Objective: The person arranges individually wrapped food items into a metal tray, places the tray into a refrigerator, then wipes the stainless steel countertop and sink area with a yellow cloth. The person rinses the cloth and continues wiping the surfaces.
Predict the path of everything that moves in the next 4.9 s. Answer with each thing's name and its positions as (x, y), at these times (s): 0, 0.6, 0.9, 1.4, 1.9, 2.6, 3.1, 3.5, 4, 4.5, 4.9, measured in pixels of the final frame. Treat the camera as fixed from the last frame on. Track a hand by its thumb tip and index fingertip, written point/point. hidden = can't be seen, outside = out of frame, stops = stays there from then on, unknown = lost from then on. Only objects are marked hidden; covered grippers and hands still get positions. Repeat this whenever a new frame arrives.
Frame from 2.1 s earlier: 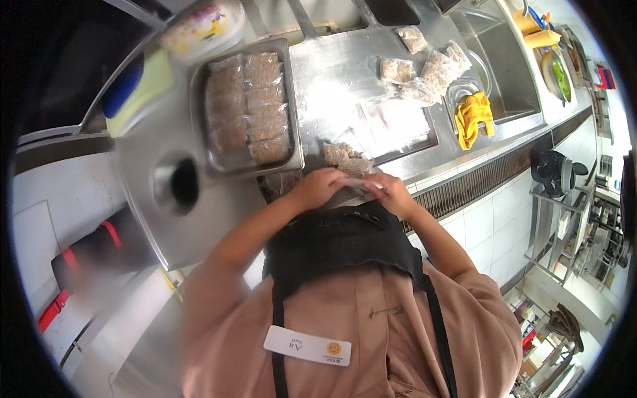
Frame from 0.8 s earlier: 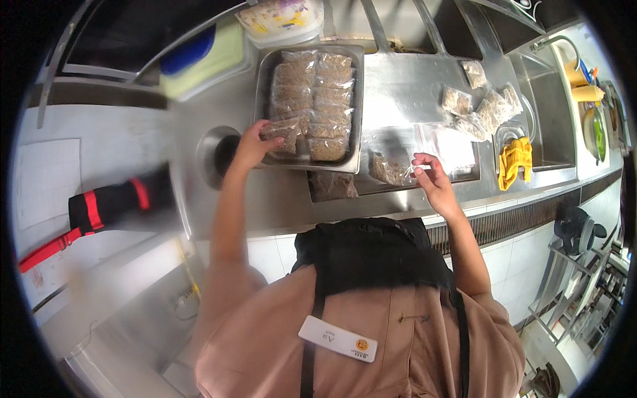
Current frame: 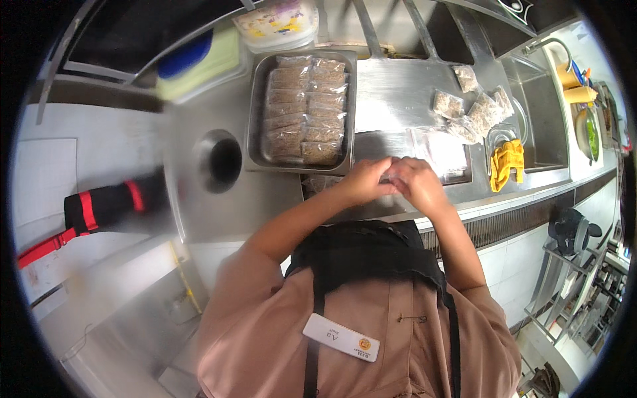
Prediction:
wrapped food packet: (392, 175) (388, 203) (380, 189) (392, 189) (287, 143) (286, 148) (282, 152) (282, 152) (282, 152) hidden hidden
wrapped food packet: (323, 184) (323, 184) (323, 184) (323, 184) (323, 184) (330, 187) (398, 181) (397, 197) (403, 193) (304, 149) (285, 145)
left hand: (398, 191)/(397, 167) (381, 209)/(385, 198) (376, 179)/(375, 185) (388, 190)/(382, 171) (288, 155)/(284, 134) (287, 155)/(284, 141) (368, 187)/(367, 169) (384, 197)/(382, 197) (403, 193)/(397, 175) (306, 170)/(307, 150) (282, 158)/(280, 140)
right hand: (398, 180)/(396, 173) (400, 203)/(401, 200) (386, 196)/(396, 174) (398, 191)/(395, 182) (381, 173)/(386, 152) (335, 191)/(343, 183) (403, 188)/(405, 177) (407, 206)/(419, 189) (408, 199)/(406, 182) (356, 164)/(365, 152) (346, 168)/(355, 153)

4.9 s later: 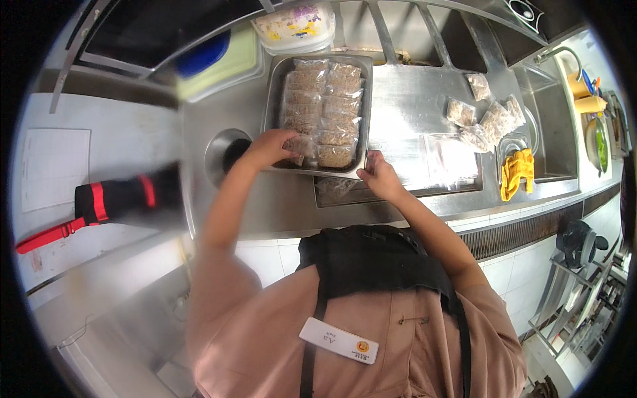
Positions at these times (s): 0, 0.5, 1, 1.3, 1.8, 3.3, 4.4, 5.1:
wrapped food packet: (335, 187) (335, 187) (335, 187) (348, 189) (367, 191) (409, 186) (378, 186) (344, 158)
left hand: (296, 159)/(295, 142) (289, 163)/(298, 144) (308, 128)/(277, 123) (328, 181)/(324, 160) (362, 208)/(363, 190) (395, 202)/(399, 202) (373, 208)/(376, 185) (330, 168)/(338, 152)
right hand: (359, 172)/(368, 157) (359, 173)/(369, 160) (358, 173)/(366, 159) (382, 172)/(381, 159) (378, 186)/(379, 177) (426, 208)/(423, 209) (393, 180)/(385, 177) (351, 177)/(359, 174)

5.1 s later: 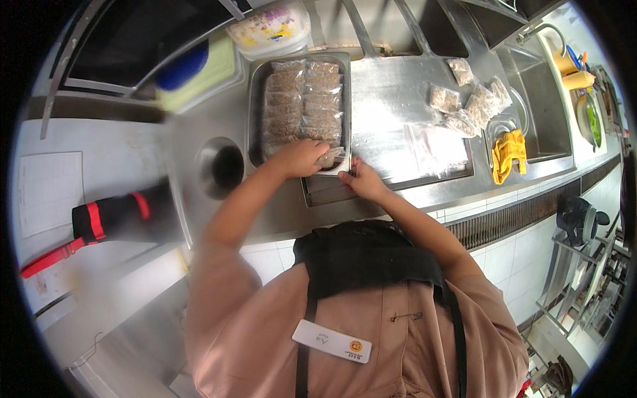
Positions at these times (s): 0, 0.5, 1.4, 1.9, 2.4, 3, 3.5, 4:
metal tray: (300, 113) (299, 114) (301, 112) (302, 111) (310, 114) stops
wrapped food packet: (329, 155) (327, 158) hidden hidden (342, 152) stops
left hand: (317, 167)/(323, 150) (326, 167)/(334, 157) (341, 134)/(332, 108) (344, 128)/(328, 105) (284, 112)/(267, 104) (272, 83)/(275, 83) (268, 107)/(270, 106) (299, 143)/(282, 126)
right hand: (339, 174)/(347, 170) (340, 176)/(348, 171) (343, 171)/(352, 163) (346, 168)/(355, 159) (367, 159)/(377, 143) (365, 161)/(375, 134) (361, 162)/(371, 133) (447, 112)/(457, 97)

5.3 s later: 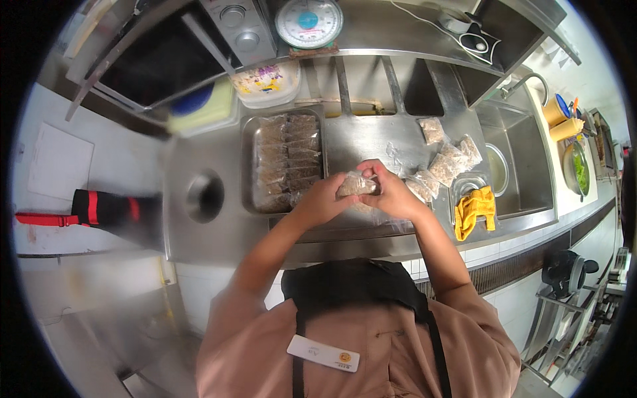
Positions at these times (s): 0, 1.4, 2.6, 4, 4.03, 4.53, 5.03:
wrapped food packet: (357, 186) (302, 114) (305, 120) (301, 112) stops
wrapped food packet: (422, 185) (418, 175) (384, 208) (304, 133) stops
wrapped food packet: (444, 169) (444, 169) (444, 169) (443, 166) (443, 165) (426, 167) (315, 163)
left hand: (353, 203)/(350, 178) (358, 192)/(355, 172) (309, 128)/(294, 122) (312, 141)/(283, 123) (311, 141)/(282, 123) (358, 192)/(341, 158) (312, 168)/(303, 151)
right hand: (361, 197)/(360, 168) (418, 190)/(429, 165) (391, 209)/(385, 202) (437, 166)/(462, 171) (437, 165)/(463, 171) (415, 176)/(434, 177) (367, 196)/(371, 188)

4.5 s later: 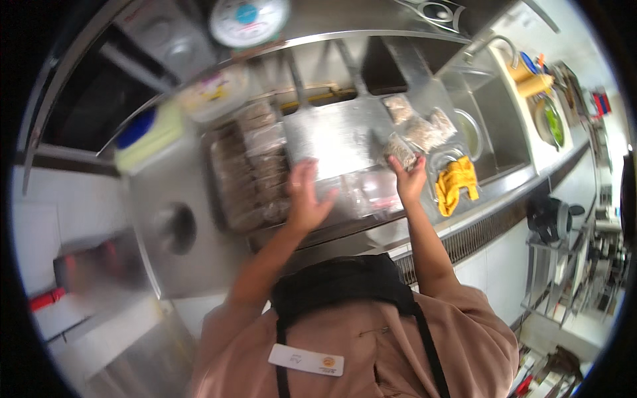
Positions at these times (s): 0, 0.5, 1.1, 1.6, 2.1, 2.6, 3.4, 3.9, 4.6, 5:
wrapped food packet: (400, 150) (282, 170) (264, 142) (266, 156) hidden hidden hidden hidden hidden hidden
wrapped food packet: (398, 108) (398, 108) (396, 106) (351, 131) (248, 159) (266, 175) (276, 157) stops
wrapped food packet: (423, 135) (423, 135) (423, 135) (423, 135) (423, 135) (423, 135) (416, 130) (328, 214) (278, 179) (279, 166)
wrapped food packet: hidden hidden hidden hidden hidden hidden hidden (426, 132) (436, 122) (429, 129)
left hand: (334, 192)/(309, 160) (280, 176)/(266, 159) (266, 160)/(240, 150) (321, 183)/(299, 157) (241, 162)/(227, 151) (264, 170)/(253, 159) (280, 185)/(251, 167) (332, 225)/(321, 196) (279, 190)/(245, 174) (298, 193)/(270, 173)
right hand: (390, 160)/(409, 158) (344, 193)/(345, 183) (395, 116)/(407, 105) (362, 138)/(358, 119) (338, 207)/(346, 174) (374, 208)/(380, 186) (417, 147)/(430, 131) (338, 227)/(332, 195) (439, 133)/(450, 122) (419, 139)/(431, 125)

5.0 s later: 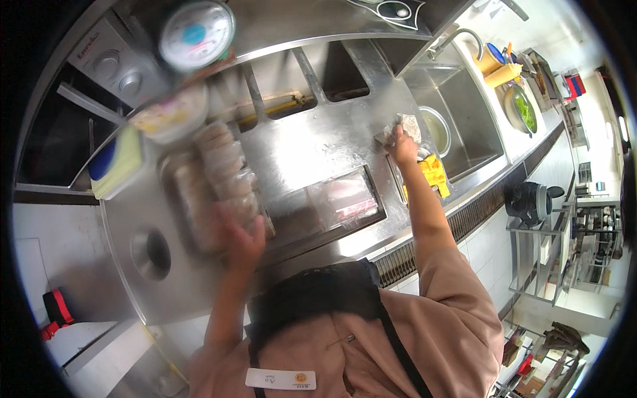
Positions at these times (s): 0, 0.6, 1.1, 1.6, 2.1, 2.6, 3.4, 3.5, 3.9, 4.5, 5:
metal tray: (214, 197) (214, 197) (214, 197) (214, 197) (214, 197) (223, 176) (238, 184) (239, 188) (238, 206) (186, 390) outside
wrapped food packet: (392, 136) (269, 219) (246, 217) (248, 212) (250, 207) (250, 207) hidden hidden hidden hidden hidden
wrapped food packet: (409, 127) (409, 127) (412, 119) (330, 144) (187, 144) (198, 133) (256, 140) stops
left hand: (259, 219)/(228, 203) (279, 225)/(264, 203) (254, 227)/(233, 206) (280, 206)/(249, 175) (193, 143)/(181, 132) (208, 134)/(193, 117) (289, 219)/(288, 218) (285, 208)/(283, 206) (272, 221)/(271, 219) (224, 388)/(213, 379) outside
right hand: (383, 147)/(394, 131) (359, 178)/(354, 153) (402, 119)/(419, 112) (339, 154)/(336, 133) (282, 147)/(283, 141) (265, 144)/(266, 141) (282, 131)/(275, 132) (287, 134)/(279, 137) (295, 149)/(288, 153) (204, 351)/(196, 337) (111, 378)/(99, 377)

